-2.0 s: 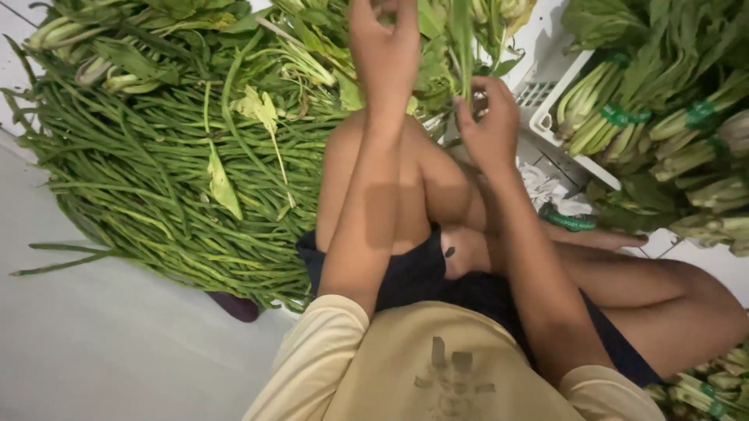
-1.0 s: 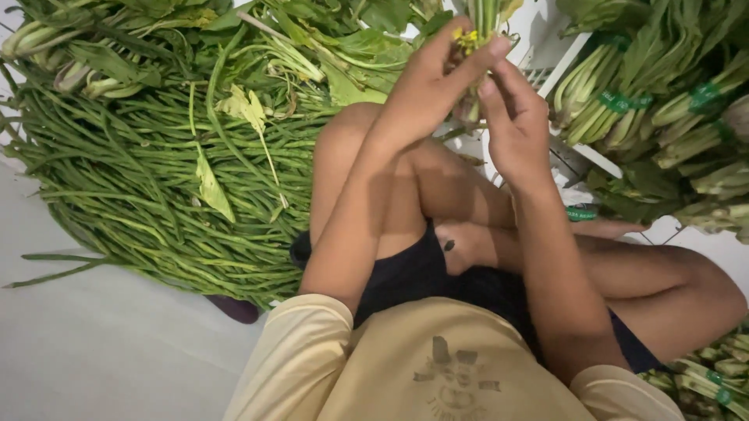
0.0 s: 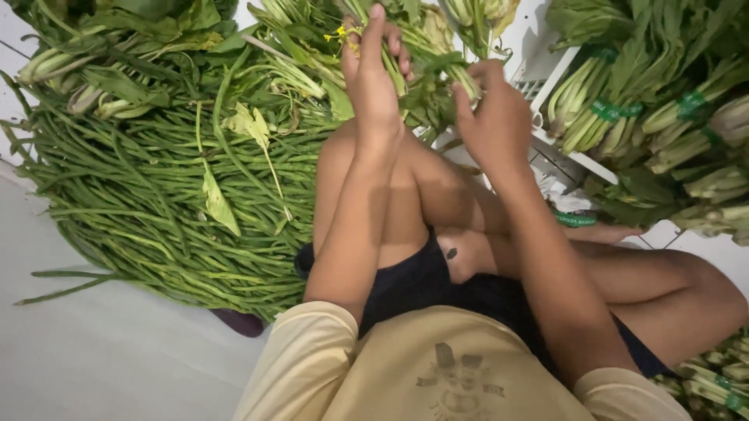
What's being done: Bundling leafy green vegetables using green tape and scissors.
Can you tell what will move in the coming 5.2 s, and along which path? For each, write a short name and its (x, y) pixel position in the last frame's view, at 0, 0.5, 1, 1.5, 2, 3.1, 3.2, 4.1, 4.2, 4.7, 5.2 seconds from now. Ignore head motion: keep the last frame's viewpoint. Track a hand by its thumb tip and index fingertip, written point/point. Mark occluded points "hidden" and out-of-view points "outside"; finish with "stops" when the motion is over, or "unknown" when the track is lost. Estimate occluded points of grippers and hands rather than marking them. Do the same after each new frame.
bunch of leafy greens with yellow flowers: (372, 29) (388, 22) (465, 45) (480, 49) (489, 43) outside outside outside outside outside outside
left hand: (377, 17)/(396, 39) (406, 21)/(420, 48) (453, 70)/(501, 75) (509, 96)/(495, 73) (494, 95)/(512, 52) outside outside (389, 0)/(402, 5) (389, 0)/(405, 6) outside/(421, 9) (473, 27)/(484, 39)
right hand: (459, 90)/(474, 76) (522, 116)/(550, 97) (547, 124)/(586, 134) (498, 133)/(513, 119) (504, 138)/(515, 127) (446, 38)/(466, 9) (452, 31)/outside outside outside (516, 18)/(551, 4) (465, 160)/(462, 151)

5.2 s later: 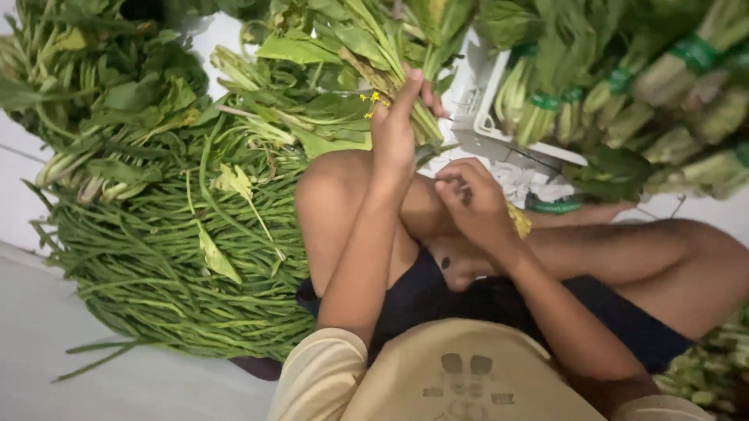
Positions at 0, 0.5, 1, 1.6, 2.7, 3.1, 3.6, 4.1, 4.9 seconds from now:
bunch of leafy greens with yellow flowers: (372, 53) (505, 141) (520, 182) (481, 179) (523, 208) (477, 181) (472, 179) (483, 179) (500, 188)
green printed tape roll: (552, 205) (552, 205) (552, 205) (566, 216) (503, 228) (508, 222) (504, 220) (501, 224) (500, 238)
left hand: (415, 77)/(429, 83) (567, 213)/(562, 183) (561, 250)/(550, 228) (507, 235)/(507, 223) (549, 264)/(533, 265) (507, 234)/(500, 215) (504, 229)/(495, 214) (511, 234)/(502, 221) (525, 243)/(511, 234)
right hand: (443, 188)/(438, 180) (529, 229)/(521, 206) (516, 281)/(525, 253) (593, 248)/(603, 235) (542, 248)/(535, 232) (545, 264)/(552, 231) (549, 260)/(548, 232) (523, 268)/(550, 240) (530, 262)/(533, 264)

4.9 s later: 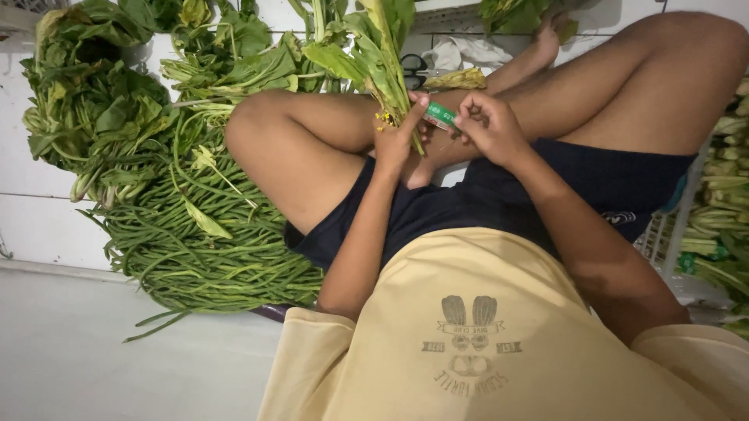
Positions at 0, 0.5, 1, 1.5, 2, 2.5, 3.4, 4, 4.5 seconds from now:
bunch of leafy greens with yellow flowers: (377, 58) (386, 59) (402, 58) (405, 52) (410, 54) (415, 59) (352, 106) (374, 107) (397, 89)
green printed tape roll: (441, 117) (433, 118) (445, 128) (446, 129) (449, 130) (450, 130) (462, 165) (486, 164) (504, 161)
left hand: (428, 101)/(420, 101) (431, 96)/(422, 99) (439, 108)/(435, 110) (436, 106)/(432, 112) (440, 115)/(431, 121) (441, 114)/(435, 119) (442, 181)/(419, 143) (435, 181)/(432, 143) (440, 180)/(451, 136)
right hand: (455, 121)/(460, 122) (438, 123)/(438, 111) (433, 121)/(437, 105) (433, 136)/(445, 110) (447, 120)/(443, 111) (452, 124)/(465, 120) (496, 170)/(487, 103) (530, 170)/(510, 106) (515, 199)/(552, 119)

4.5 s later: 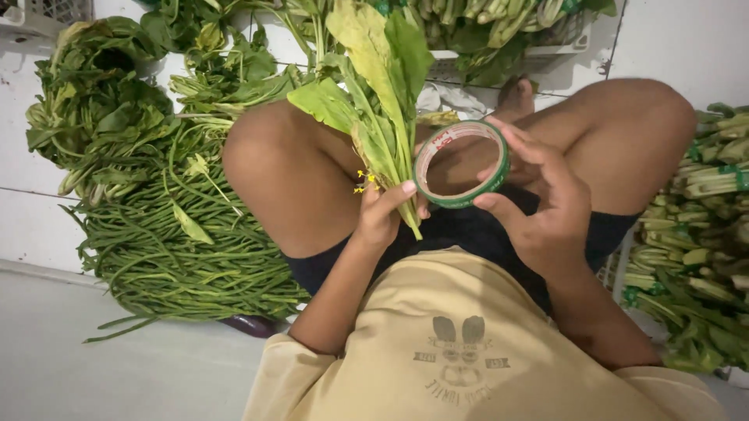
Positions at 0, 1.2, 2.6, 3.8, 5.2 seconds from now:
bunch of leafy greens with yellow flowers: (374, 105) outside outside outside outside
green printed tape roll: (461, 165) outside outside outside outside
left hand: (409, 190)/(421, 152) outside outside outside outside
right hand: (473, 207)/(504, 137) (490, 48)/outside outside outside outside

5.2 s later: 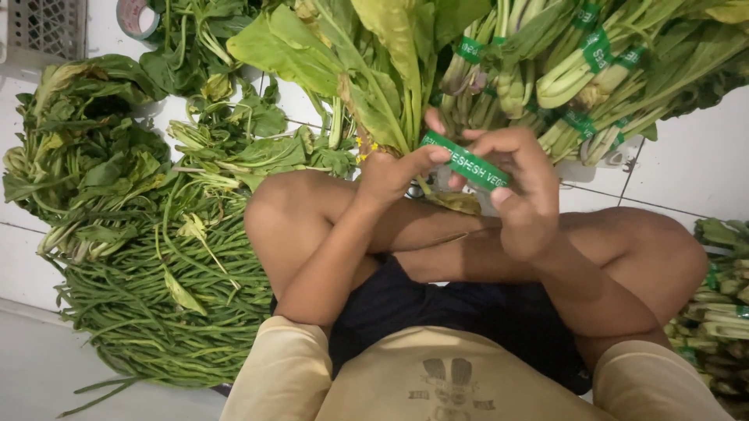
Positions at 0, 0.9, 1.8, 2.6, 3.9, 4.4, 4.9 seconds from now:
bunch of leafy greens with yellow flowers: (380, 72) (413, 82) (411, 67) (412, 57) (331, 84) (355, 126) (365, 136)
green printed tape roll: (465, 164) (477, 182) (463, 180) (461, 165) (444, 201) (454, 187) (461, 194)
left hand: (443, 155)/(440, 127) (463, 173)/(456, 141) (447, 154)/(433, 154) (449, 124)/(451, 145) (405, 107)/(418, 93) (470, 136)/(438, 105) (471, 148)/(465, 140)
right hand: (494, 189)/(477, 151) (476, 185)/(493, 186) (494, 186)/(493, 160) (497, 143)/(501, 141) (481, 157)/(482, 145) (501, 141)/(506, 131) (499, 137)/(503, 129)

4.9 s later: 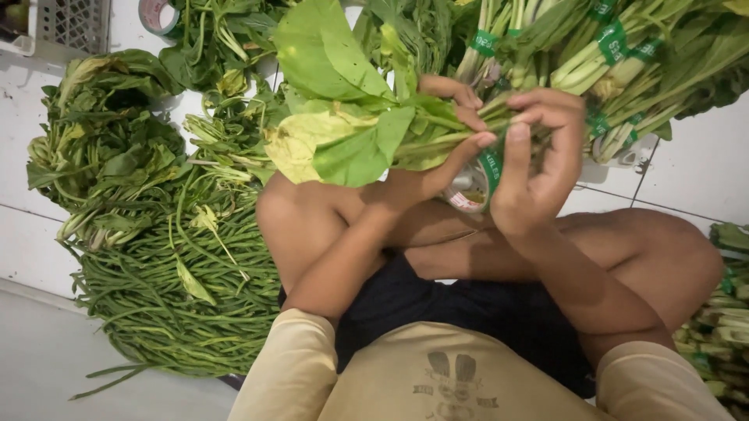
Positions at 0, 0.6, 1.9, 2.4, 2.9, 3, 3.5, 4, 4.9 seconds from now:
bunch of leafy greens with yellow flowers: (380, 123) (378, 154) (374, 113) (369, 108) (376, 93) (374, 95) (382, 66) (357, 103) (314, 148)
green printed tape roll: (474, 182) (477, 203) (471, 206) (457, 201) (461, 204) (463, 206) (450, 201) (381, 200) (343, 211)
left hand: (485, 137)/(480, 129) (502, 170)/(505, 137) (488, 156)/(488, 127) (474, 147)/(479, 119) (477, 142)/(460, 73) (476, 146)/(460, 81) (481, 127)/(467, 74) (371, 154)/(378, 153) (365, 210)/(339, 189)
right hand: (514, 126)/(519, 118) (500, 125)/(508, 131) (481, 156)/(486, 127) (491, 172)/(478, 129) (490, 163)/(486, 133) (492, 164)/(486, 132) (481, 138)/(474, 118) (412, 173)/(410, 144) (377, 178)/(373, 164)

